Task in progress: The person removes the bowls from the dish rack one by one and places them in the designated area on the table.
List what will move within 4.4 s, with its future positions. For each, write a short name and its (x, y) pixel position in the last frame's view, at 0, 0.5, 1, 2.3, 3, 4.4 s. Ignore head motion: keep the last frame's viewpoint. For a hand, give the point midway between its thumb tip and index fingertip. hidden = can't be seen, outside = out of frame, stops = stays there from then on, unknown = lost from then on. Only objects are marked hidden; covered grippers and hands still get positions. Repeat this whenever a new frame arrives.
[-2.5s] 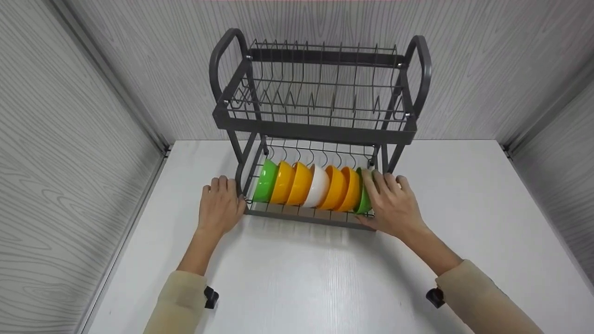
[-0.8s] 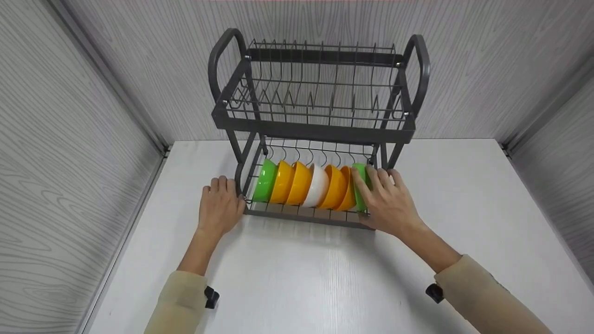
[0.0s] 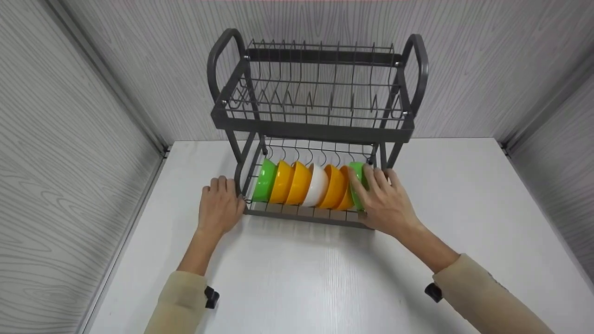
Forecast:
green plastic bowl: (360, 186) (358, 183) (362, 183) (384, 201) (381, 217) (367, 242)
left hand: (231, 187) (231, 187) (232, 187) (230, 187) (262, 205) (348, 242)
right hand: (350, 185) (350, 184) (355, 184) (377, 201) (380, 216) (369, 239)

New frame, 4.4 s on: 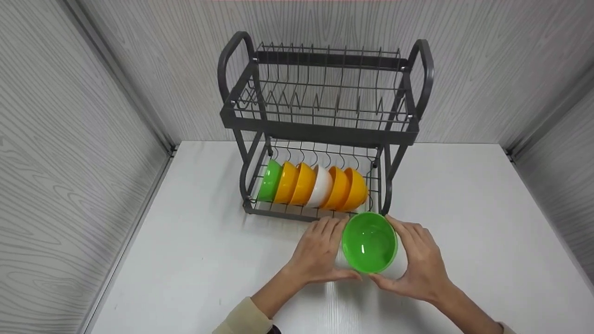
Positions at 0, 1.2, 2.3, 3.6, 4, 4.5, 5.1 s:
green plastic bowl: (369, 243) (374, 254) (378, 258) (387, 268) (393, 267) stops
left hand: (351, 243) (353, 252) (349, 253) (284, 212) (281, 209) stops
right hand: (372, 240) (374, 249) (377, 255) (386, 265) (392, 263) stops

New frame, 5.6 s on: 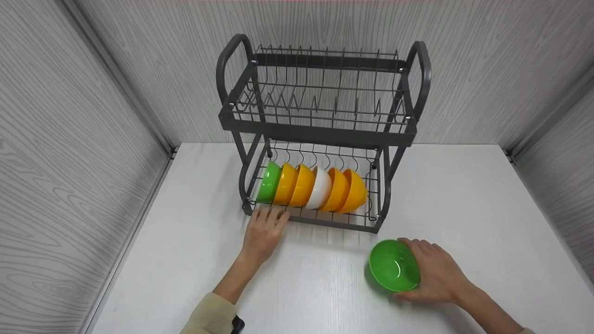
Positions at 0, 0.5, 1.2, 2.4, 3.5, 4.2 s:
right hand: (392, 262) (392, 262) (395, 255) (376, 222) (355, 202) (350, 192)

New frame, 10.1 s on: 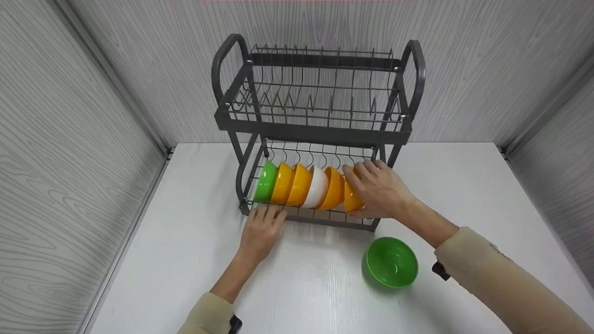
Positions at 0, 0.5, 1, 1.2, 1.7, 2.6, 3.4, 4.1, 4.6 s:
orange plastic bowl: (355, 190) (358, 193) (362, 195) (361, 197) (362, 201) (357, 216) (353, 228) (348, 239) (343, 246)
left hand: (277, 208) (277, 209) (277, 209) (277, 209) (277, 209) (277, 210) (285, 214) (310, 240) (320, 245)
right hand: (344, 187) (347, 191) (350, 192) (351, 193) (353, 198) (351, 213) (348, 226) (345, 236) (341, 242)

